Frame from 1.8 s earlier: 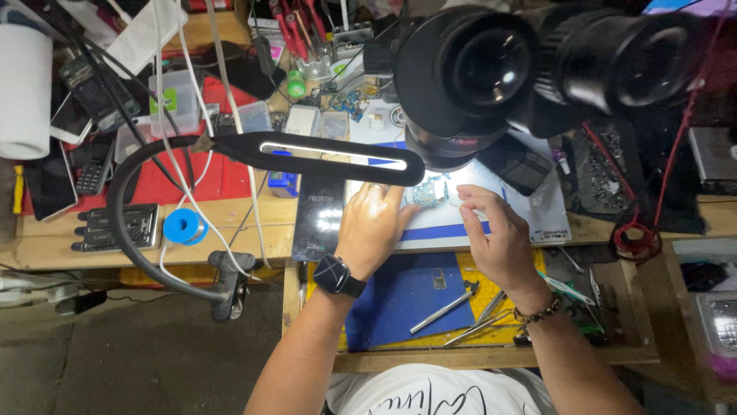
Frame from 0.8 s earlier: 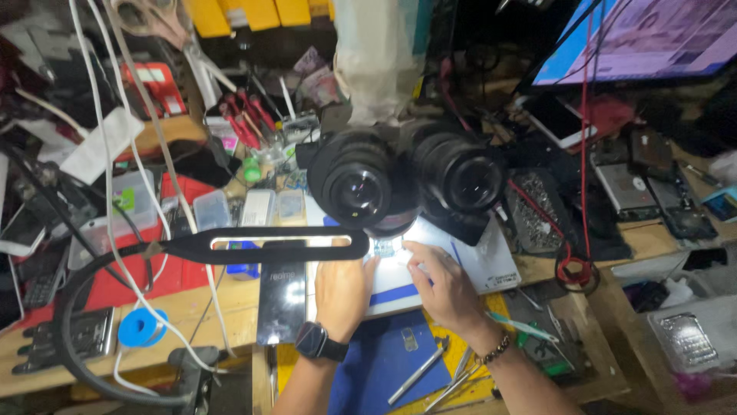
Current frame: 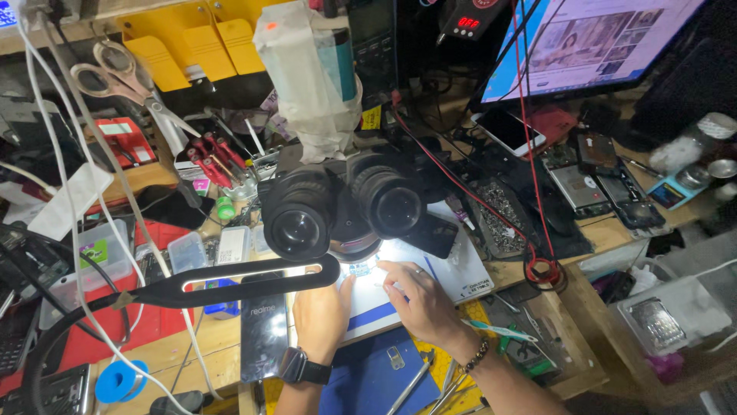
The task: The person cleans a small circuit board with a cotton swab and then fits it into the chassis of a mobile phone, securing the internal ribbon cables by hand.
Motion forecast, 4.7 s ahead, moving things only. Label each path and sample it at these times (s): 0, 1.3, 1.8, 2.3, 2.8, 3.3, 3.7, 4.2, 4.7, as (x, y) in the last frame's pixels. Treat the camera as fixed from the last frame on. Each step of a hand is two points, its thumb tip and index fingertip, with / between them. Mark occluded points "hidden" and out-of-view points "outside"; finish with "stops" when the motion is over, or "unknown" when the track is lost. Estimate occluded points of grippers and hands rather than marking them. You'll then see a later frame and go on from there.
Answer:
right hand: (387, 286)/(383, 271) (390, 286)/(386, 264) (391, 287)/(388, 265) (390, 288)/(395, 283) stops

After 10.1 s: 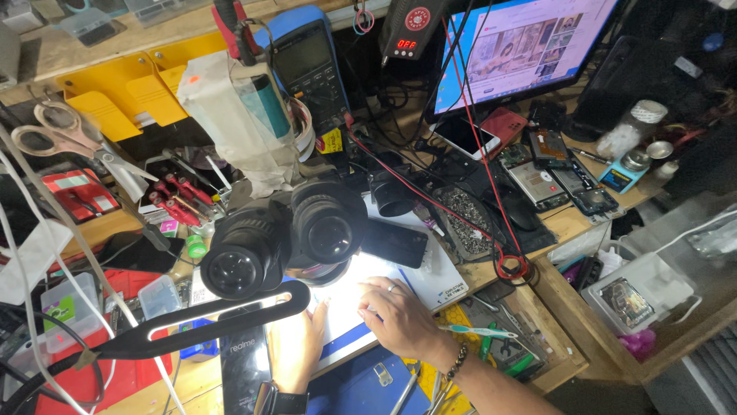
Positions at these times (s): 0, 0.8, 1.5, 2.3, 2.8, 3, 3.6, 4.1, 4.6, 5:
left hand: (327, 301)/(307, 311) (325, 302)/(308, 310) (323, 303)/(305, 304) (324, 304)/(309, 311) (327, 301)/(310, 308) (327, 302)/(311, 311) (321, 304)/(309, 304) (315, 301)/(302, 292) (317, 301)/(304, 291) (322, 304)/(303, 303)
right hand: (361, 311)/(365, 306) (361, 311)/(365, 307) (361, 314)/(363, 306) (362, 314)/(364, 307) (362, 313)/(365, 309) (362, 313)/(366, 308) (361, 288)/(362, 287) (334, 291)/(337, 287) (334, 291)/(336, 288) (339, 291)/(342, 288)

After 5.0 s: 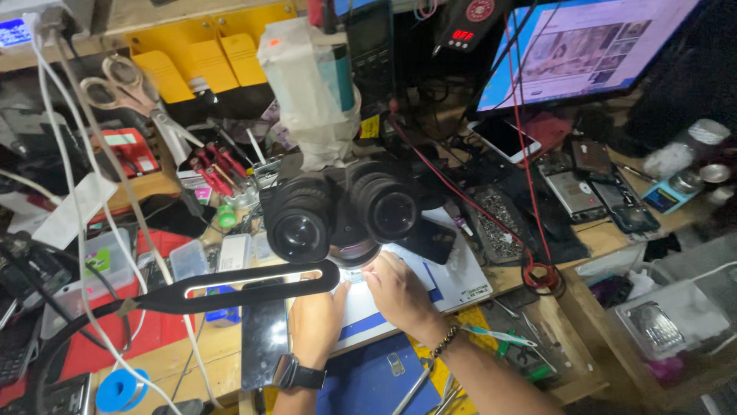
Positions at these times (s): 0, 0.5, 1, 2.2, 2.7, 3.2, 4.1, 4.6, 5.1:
small blue-green circuit board: (352, 276) (354, 275) (353, 274) hidden hidden (346, 283) (333, 302) stops
cotton swab: hidden hidden hidden hidden hidden (375, 274) (371, 297) stops
left hand: (348, 284)/(330, 280) (348, 284)/(331, 280) (349, 285)/(329, 279) (348, 285)/(330, 278) (344, 283)/(325, 276) (327, 281)/(323, 277) (331, 317)/(318, 302) stops
right hand: (367, 273)/(371, 271) (367, 276)/(372, 273) (366, 276)/(370, 273) (369, 273)/(374, 268) (374, 272)/(378, 265) (361, 272)/(367, 270) (358, 296)/(360, 293) stops

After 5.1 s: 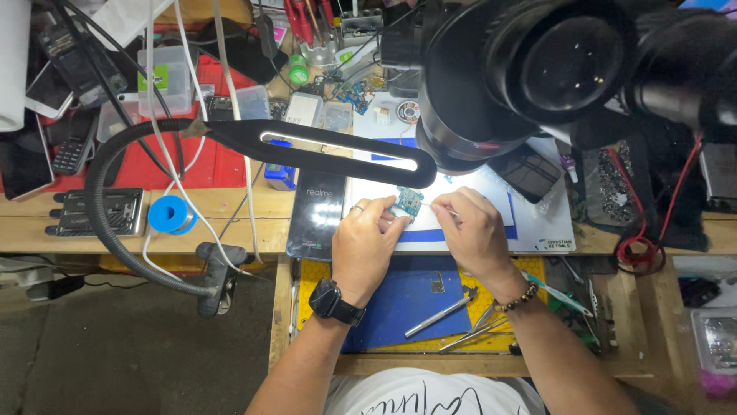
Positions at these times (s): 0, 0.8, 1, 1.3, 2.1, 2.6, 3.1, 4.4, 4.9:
small blue-green circuit board: (408, 202) (409, 201) (409, 202) (409, 201) (409, 201) (417, 196) (421, 195) (425, 189) (427, 189)
left hand: (405, 220)/(395, 200) (406, 221)/(398, 199) (406, 221)/(398, 200) (407, 220)/(399, 199) (408, 219)/(400, 200) (413, 212)/(401, 192) (420, 212)/(408, 194) (427, 204)/(412, 188) (427, 203)/(411, 189)
right hand: (433, 209)/(436, 209) (435, 209)/(438, 205) (433, 211)/(434, 209) (430, 211)/(432, 208) (431, 211)/(431, 208) (442, 204)/(445, 201) (446, 206)/(448, 203) (450, 207)/(456, 206) (450, 208)/(457, 208)

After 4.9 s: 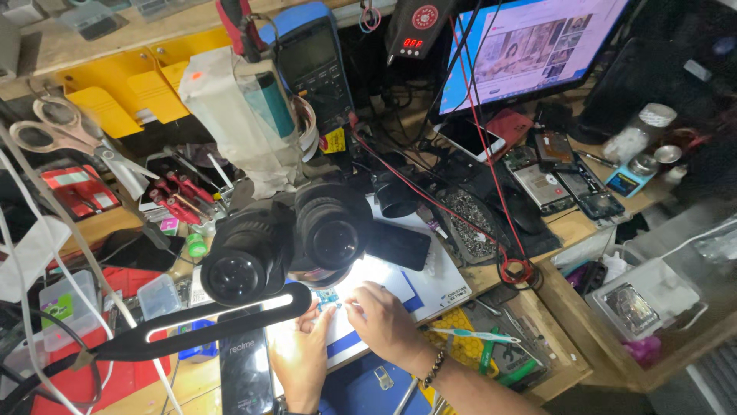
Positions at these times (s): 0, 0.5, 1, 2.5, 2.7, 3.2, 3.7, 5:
right hand: (348, 306)/(353, 304) (350, 306)/(355, 304) (349, 306)/(355, 305) (351, 305)/(357, 304) (351, 306)/(358, 304) (350, 299)/(358, 298) (346, 293)/(356, 295) (329, 294)/(330, 292)

